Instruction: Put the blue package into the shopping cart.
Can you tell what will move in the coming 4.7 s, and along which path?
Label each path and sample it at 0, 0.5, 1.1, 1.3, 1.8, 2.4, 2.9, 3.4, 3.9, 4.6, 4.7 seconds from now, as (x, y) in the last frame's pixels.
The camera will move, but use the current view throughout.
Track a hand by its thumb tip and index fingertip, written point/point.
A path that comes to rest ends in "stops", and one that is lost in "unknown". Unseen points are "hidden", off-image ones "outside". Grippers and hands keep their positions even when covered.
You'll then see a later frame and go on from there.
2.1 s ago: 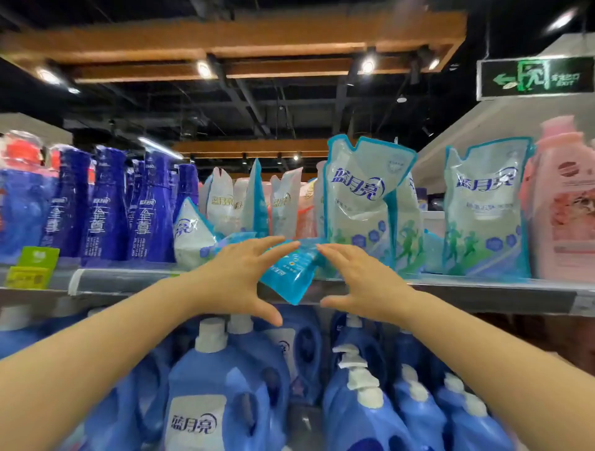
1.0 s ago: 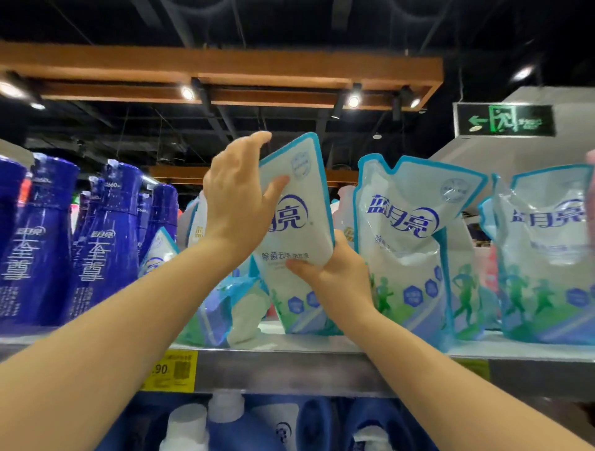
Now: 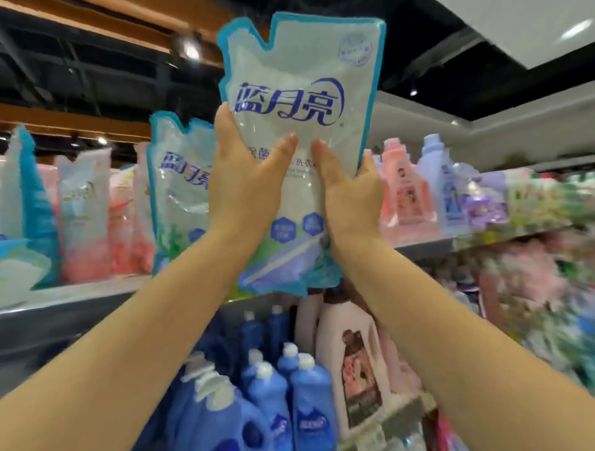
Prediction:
blue and white detergent pouch: (296, 153) outside outside outside outside outside outside stops
left hand: (294, 129)/(242, 103) outside outside outside outside outside outside outside outside (243, 238)/(219, 216) (225, 229)/(182, 193)
right hand: (309, 142)/(323, 139) outside outside outside outside outside outside outside outside (294, 247)/(296, 223) (257, 237)/(265, 208)

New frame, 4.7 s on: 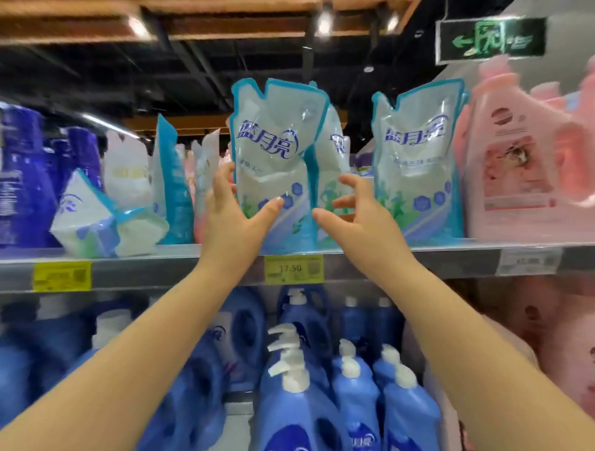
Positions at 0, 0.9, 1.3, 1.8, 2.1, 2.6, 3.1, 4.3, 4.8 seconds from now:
blue and white detergent pouch: (274, 166) (273, 120) (301, 103) hidden hidden hidden hidden hidden hidden
left hand: (279, 197)/(238, 159) (277, 151)/(222, 99) (311, 166)/(246, 91) unknown
right hand: (310, 207)/(331, 172) (251, 180)/(297, 120) (281, 201)/(351, 112) unknown

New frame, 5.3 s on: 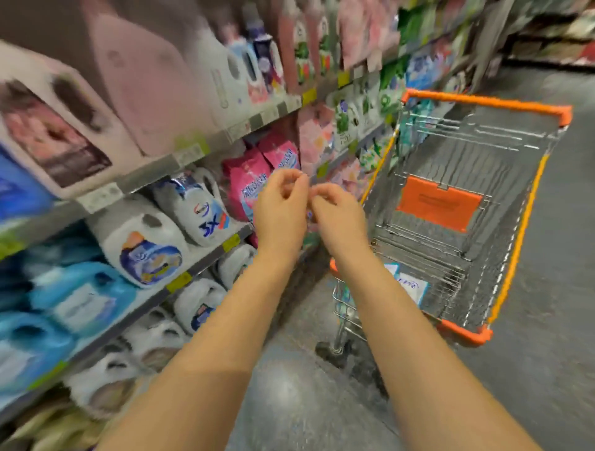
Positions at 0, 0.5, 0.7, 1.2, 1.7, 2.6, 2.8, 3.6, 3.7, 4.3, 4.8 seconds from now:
blue and white detergent pouch: outside outside outside outside outside hidden hidden outside outside (436, 171) (432, 256)
left hand: (304, 176)/(309, 178) outside outside unknown
right hand: (307, 196)/(300, 192) outside outside outside outside unknown

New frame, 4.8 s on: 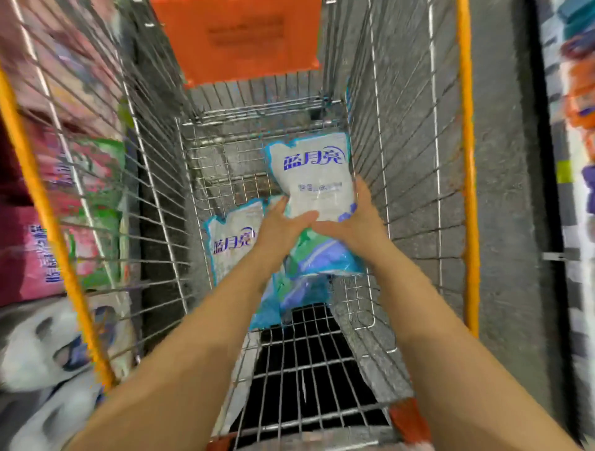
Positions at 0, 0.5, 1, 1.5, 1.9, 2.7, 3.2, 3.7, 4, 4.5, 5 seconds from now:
blue and white detergent pouch: (316, 203) (324, 232) (335, 231) stops
left hand: (320, 212)/(309, 203) (329, 254)/(317, 228) (293, 225)/(297, 222) unknown
right hand: (313, 229)/(344, 183) (311, 252)/(347, 231) (335, 224)/(336, 206) unknown

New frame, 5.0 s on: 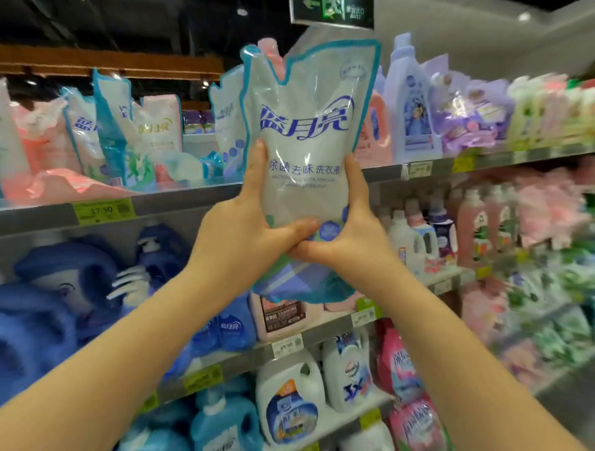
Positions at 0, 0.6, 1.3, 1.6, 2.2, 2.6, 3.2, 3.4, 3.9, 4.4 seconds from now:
blue and white detergent pouch: (305, 172) outside outside outside outside outside stops
left hand: (325, 215)/(259, 124) outside outside outside outside outside (482, 297)/(486, 314) (343, 244)/(346, 256) (239, 155)/(227, 139) (217, 155)/(190, 118)
right hand: (289, 243)/(343, 150) outside outside outside outside outside (480, 301)/(481, 305) (351, 248)/(350, 254) (252, 154)/(252, 151) (225, 141)/(243, 108)

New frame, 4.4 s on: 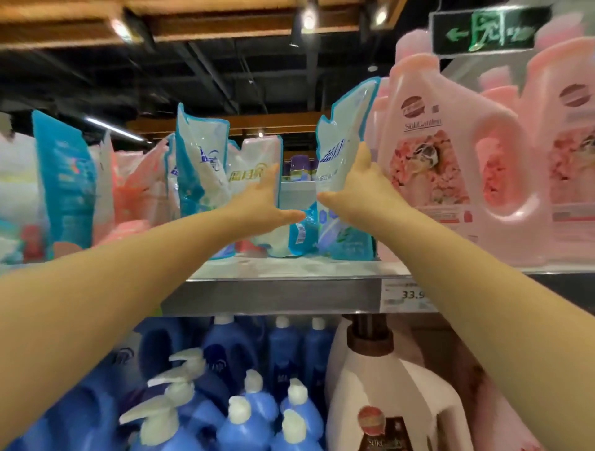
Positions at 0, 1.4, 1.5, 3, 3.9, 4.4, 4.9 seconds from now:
blue and white detergent pouch: (346, 172) (345, 159) (350, 159) hidden hidden hidden hidden
left hand: (307, 212)/(278, 159) (361, 200)/(331, 170) (363, 203)/(335, 168) unknown
right hand: (321, 192)/(357, 142) (328, 179)/(375, 158) (330, 175)/(375, 158) unknown

